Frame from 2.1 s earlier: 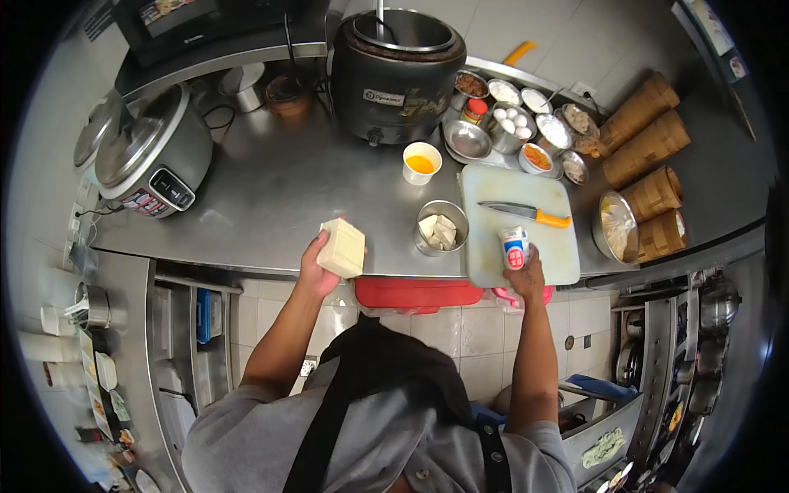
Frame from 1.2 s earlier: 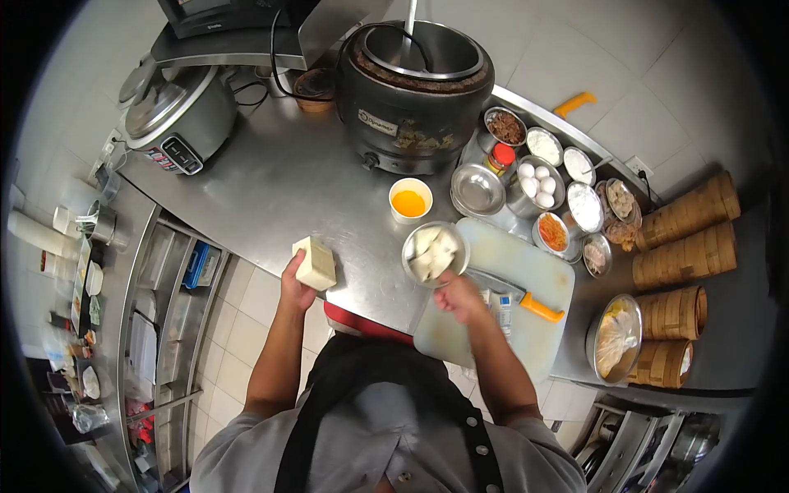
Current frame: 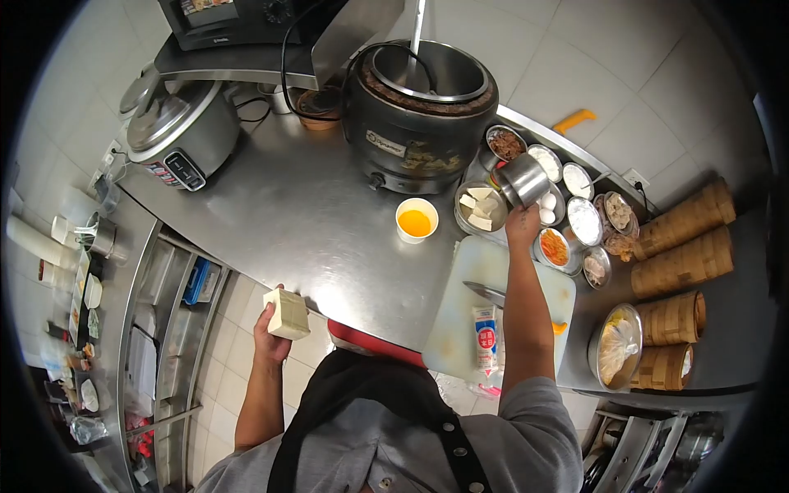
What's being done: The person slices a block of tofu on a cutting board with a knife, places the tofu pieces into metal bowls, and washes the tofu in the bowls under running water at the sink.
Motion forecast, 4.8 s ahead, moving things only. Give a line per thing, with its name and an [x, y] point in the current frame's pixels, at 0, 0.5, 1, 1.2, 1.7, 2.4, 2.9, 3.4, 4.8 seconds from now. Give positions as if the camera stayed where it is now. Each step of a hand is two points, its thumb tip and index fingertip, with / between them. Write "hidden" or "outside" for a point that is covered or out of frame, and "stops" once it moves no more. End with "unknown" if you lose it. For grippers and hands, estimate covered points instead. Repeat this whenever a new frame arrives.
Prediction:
tofu block: [287, 314] [296, 289] [322, 289] [363, 300] [465, 345] [475, 341] [492, 348] [500, 340] [507, 340]
small steel pot: [521, 181] [406, 273] [391, 273] stops
pair of plastic tube packs: [488, 344] [488, 344] [492, 329] [496, 330] [584, 350] [576, 352] stops
orange-handled knife: [491, 295] [491, 295] [491, 295] [491, 295] [491, 295] [491, 295] [522, 310] [558, 341] [576, 351]
left hand: [268, 303]/[283, 288] [260, 276]/[301, 252] [301, 268]/[339, 256] [353, 284]/[384, 270] [469, 334]/[476, 321] [480, 331]/[486, 325] [484, 322]/[511, 334] [501, 309]/[521, 328] [511, 339]/[512, 328]
right hand: [519, 206]/[523, 207] [416, 294]/[409, 306] [471, 344]/[524, 331] [482, 352]/[521, 332] [568, 363]/[591, 358] [610, 371]/[604, 378] [536, 324]/[541, 317] [533, 370]/[537, 369] [549, 354]/[545, 359]

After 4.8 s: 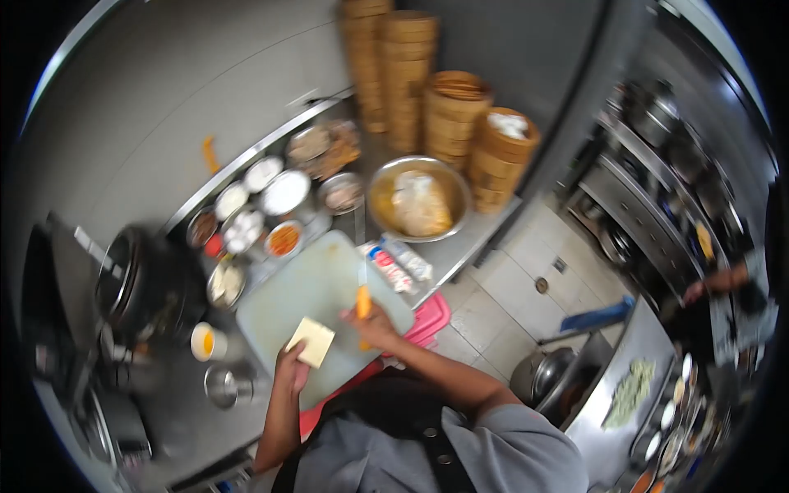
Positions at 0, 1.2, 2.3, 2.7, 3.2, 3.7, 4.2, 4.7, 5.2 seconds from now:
orange-handled knife: [362, 281] [323, 324] [383, 327] [479, 383] [625, 436] outside outside [621, 437] [595, 446]
light green cloth: [630, 392] [630, 392] [630, 392] [630, 392] [630, 392] [630, 392] [631, 399] [636, 409] [631, 411]
left hand: [301, 343]/[304, 330] [277, 344]/[266, 326] [279, 311]/[263, 297] [322, 356]/[320, 341] [417, 430]/[422, 421] [551, 475]/[571, 462] [624, 415]/[641, 403] [637, 416]/[636, 406] [634, 404]/[627, 388]
right hand: [341, 314]/[352, 316] [355, 347]/[358, 334] [392, 360]/[394, 363] [460, 397]/[457, 402] [595, 448]/[597, 448] outside outside [599, 445]/[603, 449] [573, 462]/[577, 466]

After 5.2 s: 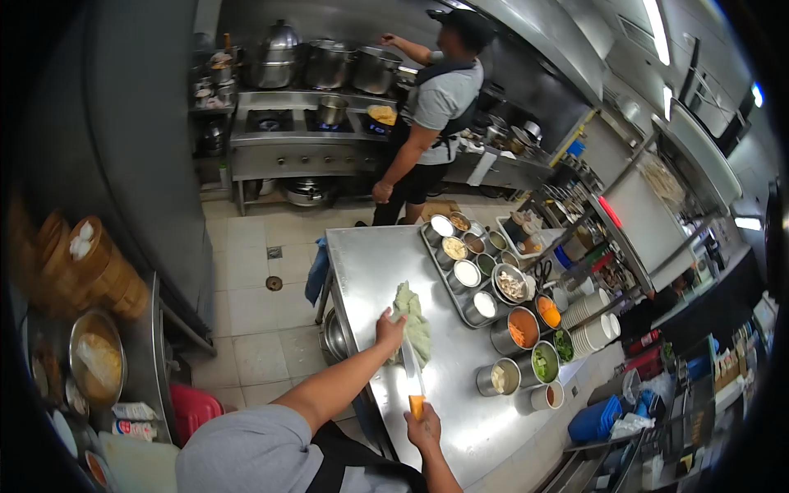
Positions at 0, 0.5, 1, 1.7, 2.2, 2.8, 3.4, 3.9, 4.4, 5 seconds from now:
orange-handled knife: [413, 380] [456, 333] [298, 317] [334, 410] [306, 462] [265, 426] [457, 359] [462, 383] [339, 409] [148, 418]
light green cloth: [412, 323] [419, 324] [409, 324] [447, 414] [434, 468] [434, 412] [489, 455] [482, 447] [459, 452] hidden
left hand: [407, 316]/[387, 309] [425, 378]/[433, 359] [307, 349]/[305, 356] [351, 443]/[345, 444] outside/[308, 482] [299, 481]/[291, 467] [449, 423]/[440, 408] [466, 440]/[457, 428] [364, 462]/[351, 446] unknown
right hand: [408, 412]/[419, 407] [431, 350]/[436, 350] [403, 328]/[414, 324] [438, 413]/[454, 400] [302, 489]/[297, 486] [431, 409]/[454, 397] [451, 441]/[461, 417] [469, 427]/[470, 413] [369, 459]/[354, 440] [164, 441]/[164, 429]

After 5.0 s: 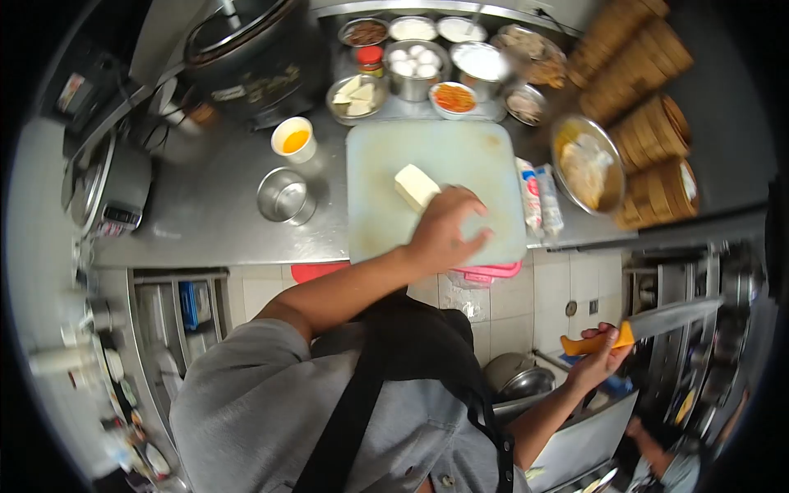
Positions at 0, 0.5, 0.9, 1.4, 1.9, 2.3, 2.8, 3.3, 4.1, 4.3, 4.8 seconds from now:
orange-handled knife: [641, 325] [461, 199] [443, 205] [439, 206] [441, 215] [439, 214] [481, 245] [517, 203] [439, 213] stops
left hand: [484, 231]/[481, 216] [406, 208]/[401, 188] [413, 202]/[407, 182] [413, 203]/[407, 182] [412, 204]/[407, 179] [410, 193]/[431, 184] [409, 195]/[421, 181] [435, 186]/[420, 193] [410, 212]/[404, 197] stops
right hand: [617, 330]/[618, 325] [489, 236]/[493, 224] [472, 242]/[475, 227] [465, 242]/[471, 229] [453, 238]/[458, 228] [451, 237]/[455, 229] [508, 276]/[510, 267] [526, 242]/[527, 234] [472, 248]/[474, 233] stops

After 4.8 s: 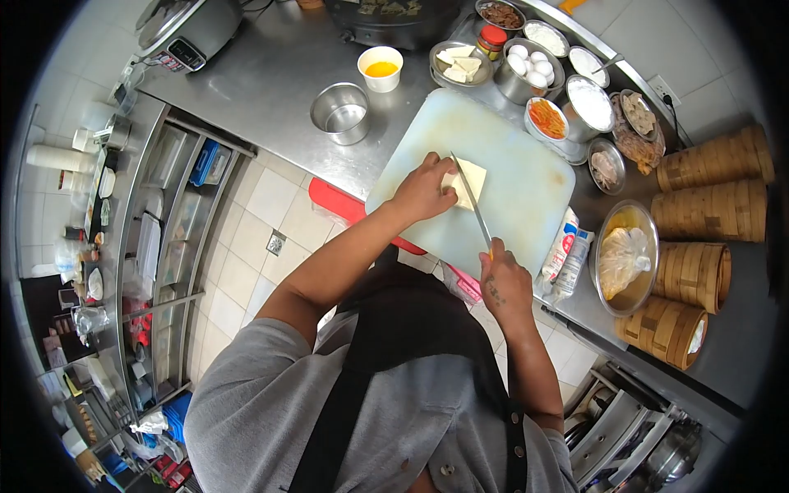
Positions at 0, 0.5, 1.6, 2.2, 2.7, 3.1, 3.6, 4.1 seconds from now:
tofu block: [466, 184] [466, 183] [469, 193] [447, 170] [454, 171] stops
orange-handled knife: [475, 207] [474, 209] [510, 285] [509, 235] [459, 188] [460, 187] [458, 196] [458, 212]
left hand: [449, 193]/[451, 173] [451, 195]/[454, 168] [455, 205]/[478, 184] [425, 153]/[421, 145] [437, 159]/[439, 149] [437, 157]/[438, 148] [444, 164]/[444, 146] [472, 181]/[475, 162]
right hand: [485, 256]/[496, 250] [482, 249]/[490, 242] [521, 329]/[527, 319] [510, 283]/[514, 275] [460, 233]/[473, 227] [465, 232]/[476, 228] [458, 223]/[468, 221] [458, 233]/[466, 229]

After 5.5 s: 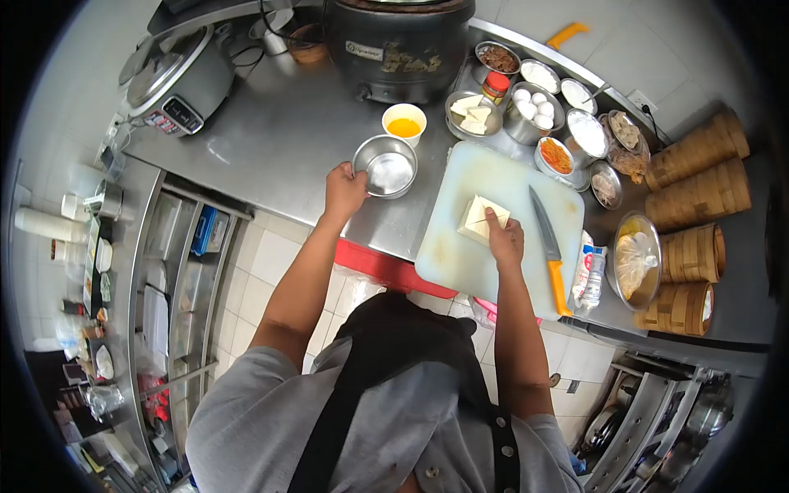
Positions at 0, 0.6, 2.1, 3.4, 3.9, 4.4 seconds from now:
small steel pot: [385, 166] [513, 163] [511, 154] stops
tofu wedge: hidden hidden [539, 168] [502, 165] [502, 165] hidden
tofu wedge: hidden hidden [484, 233] [483, 236] [475, 245] [499, 179]
left hand: [362, 173]/[357, 182] [485, 161]/[469, 169] [426, 212]/[421, 208] [470, 233]/[466, 219] [455, 238]/[448, 226] [497, 181]/[496, 172]
right hand: [488, 210]/[503, 221] [484, 216]/[502, 220] [522, 166]/[545, 154] [472, 245]/[489, 235] [467, 258]/[490, 236] [504, 187]/[510, 168]

